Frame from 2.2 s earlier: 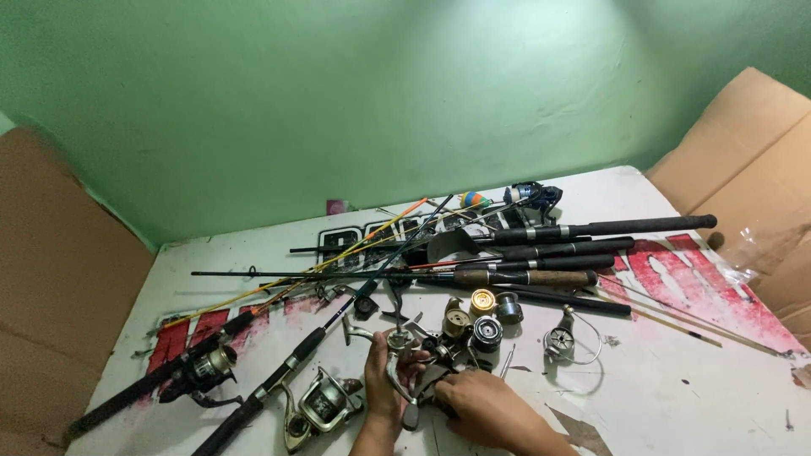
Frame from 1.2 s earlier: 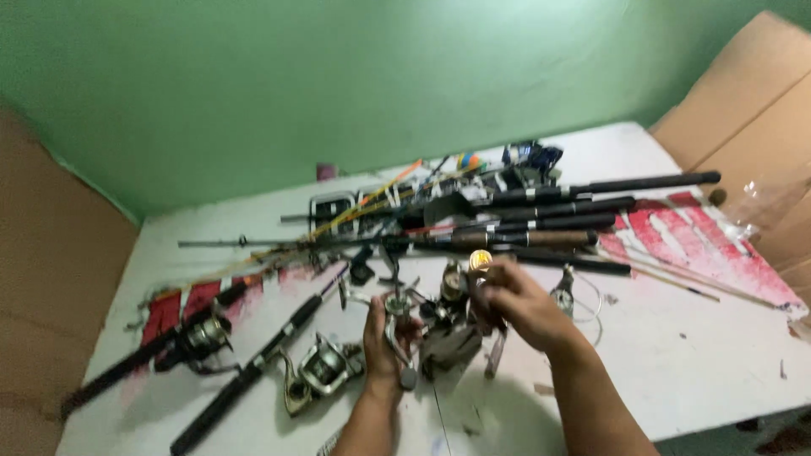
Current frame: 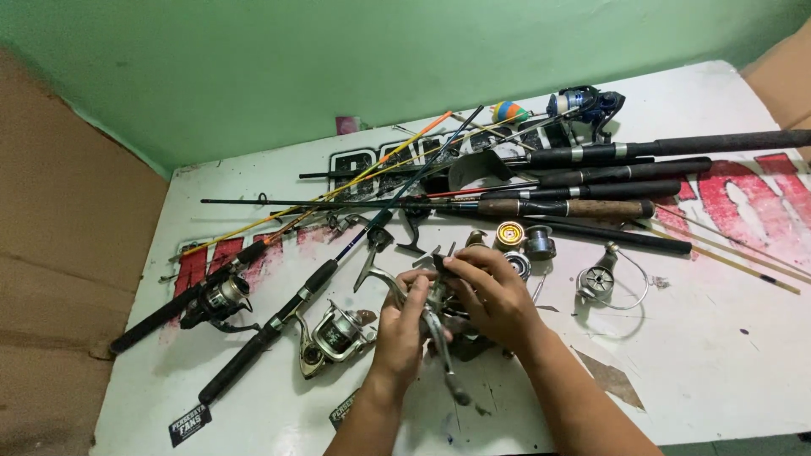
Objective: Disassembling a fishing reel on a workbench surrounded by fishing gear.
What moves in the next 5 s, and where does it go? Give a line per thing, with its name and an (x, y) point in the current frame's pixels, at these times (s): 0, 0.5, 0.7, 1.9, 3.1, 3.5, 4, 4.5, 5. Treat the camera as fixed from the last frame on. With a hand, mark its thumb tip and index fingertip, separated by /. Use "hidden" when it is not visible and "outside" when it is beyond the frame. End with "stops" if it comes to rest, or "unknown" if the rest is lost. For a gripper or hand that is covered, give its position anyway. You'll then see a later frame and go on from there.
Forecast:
silver spinning reel body with crank handle: (426, 301) (425, 295) (429, 293) (401, 288) (414, 284) (414, 284) (418, 291) (428, 291) (416, 287)
small dark piece of sandpaper: (440, 265) (437, 262) (439, 259) (459, 259) (430, 273) (436, 261) (446, 258) (456, 254) (468, 249)
left hand: (421, 284)/(433, 276) (418, 282)/(439, 268) (422, 285)/(444, 269) (385, 260)/(398, 237) (397, 271)/(427, 272) (393, 268)/(422, 266) (391, 266)/(423, 262) (408, 279)/(428, 261) (397, 276)/(410, 263)
right hand: (452, 280)/(447, 262) (459, 290)/(439, 267) (463, 282)/(442, 264) (460, 286)/(458, 257) (445, 290)/(428, 277) (450, 279)/(438, 259) (438, 309)/(424, 273) (446, 290)/(437, 272) (477, 271)/(469, 262)

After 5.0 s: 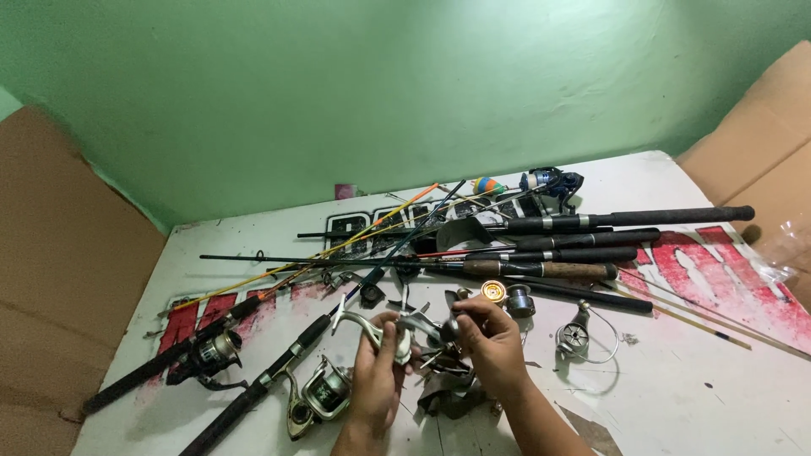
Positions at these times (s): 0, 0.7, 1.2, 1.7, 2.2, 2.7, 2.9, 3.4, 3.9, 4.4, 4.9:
small dark piece of sandpaper: (452, 301) (462, 299) (439, 316) (433, 315) (433, 314) (443, 308) (438, 306) (432, 312) (431, 317) (430, 319) (429, 325)
left hand: (386, 328)/(398, 316) (400, 334)/(414, 326) (401, 336)/(416, 318) (400, 340)/(413, 319) (394, 338)/(407, 315) (395, 345)/(404, 315) (394, 342)/(407, 316) (386, 339)/(407, 317) (396, 337)/(414, 319) (391, 334)/(412, 318) (383, 335)/(411, 328)
right hand: (462, 321)/(454, 313) (466, 318)/(461, 305) (440, 339)/(435, 323) (434, 337)/(430, 318) (436, 337)/(430, 322) (443, 333)/(437, 314) (439, 333)/(435, 310) (436, 338)/(429, 319) (434, 344)/(426, 324) (433, 346)/(425, 327) (431, 354)/(427, 331)

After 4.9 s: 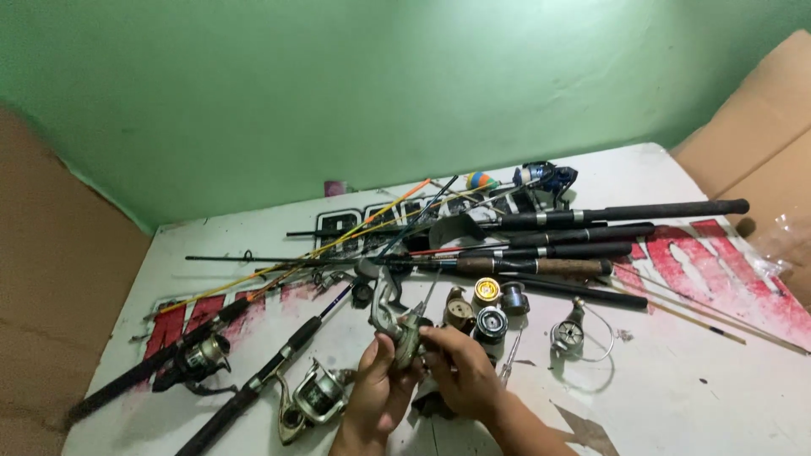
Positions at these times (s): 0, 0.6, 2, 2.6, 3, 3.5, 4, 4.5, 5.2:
small dark piece of sandpaper: (424, 326) (426, 323) (433, 313) (433, 309) (429, 325) (425, 325) (424, 320) (431, 316) (430, 315)

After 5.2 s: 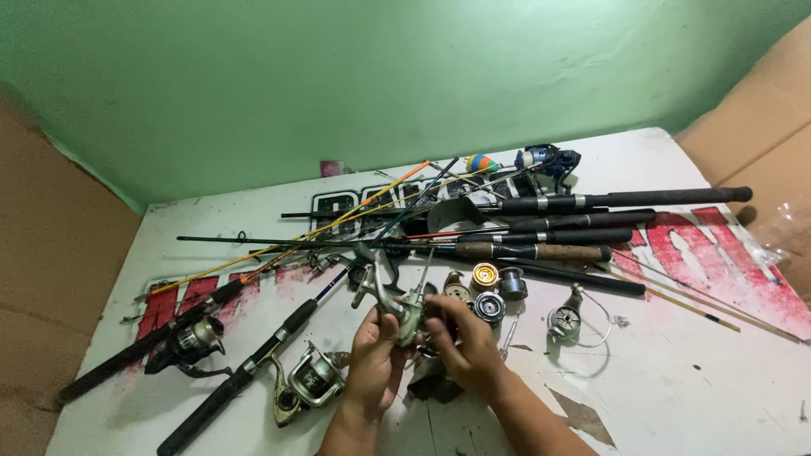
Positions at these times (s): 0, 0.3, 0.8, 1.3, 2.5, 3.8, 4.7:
small dark piece of sandpaper: (431, 295) (439, 285) (424, 304) (429, 320) (432, 302) (433, 293) (424, 300)
left hand: (387, 319)/(404, 302) (383, 318)/(400, 298) (398, 329)/(386, 286) (407, 327)/(401, 300) (399, 322)/(398, 303) stops
right hand: (429, 326)/(424, 302) (440, 313)/(435, 294) (428, 328)/(425, 313) (428, 329)/(422, 315) (436, 313)/(429, 296) (437, 314)/(430, 297) (430, 323)/(423, 302)

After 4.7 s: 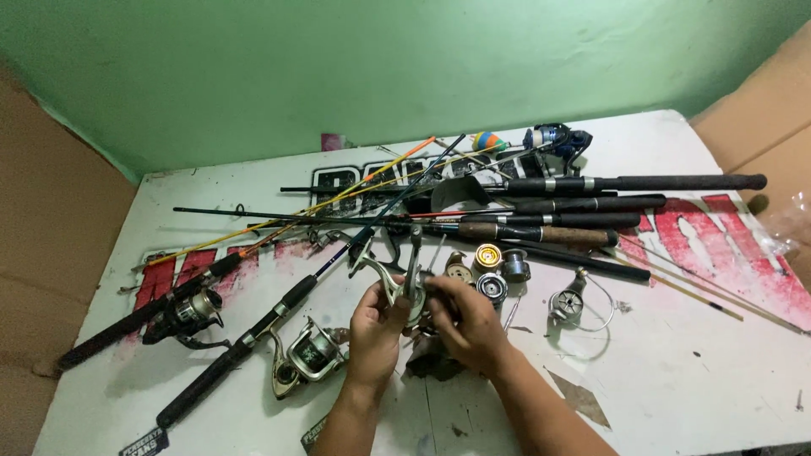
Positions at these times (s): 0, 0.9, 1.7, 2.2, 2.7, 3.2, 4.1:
left hand: (404, 302)/(407, 283) (393, 302)/(401, 284) (403, 304)/(400, 286) (399, 307)/(399, 284) (384, 300)/(387, 280) (386, 300)/(393, 285) (388, 301)/(397, 286)
right hand: (432, 303)/(426, 283) (441, 297)/(433, 274) (443, 283)/(430, 280) (435, 286)/(420, 283) (451, 283)/(433, 278) (420, 309)/(409, 281) (429, 299)/(419, 271)

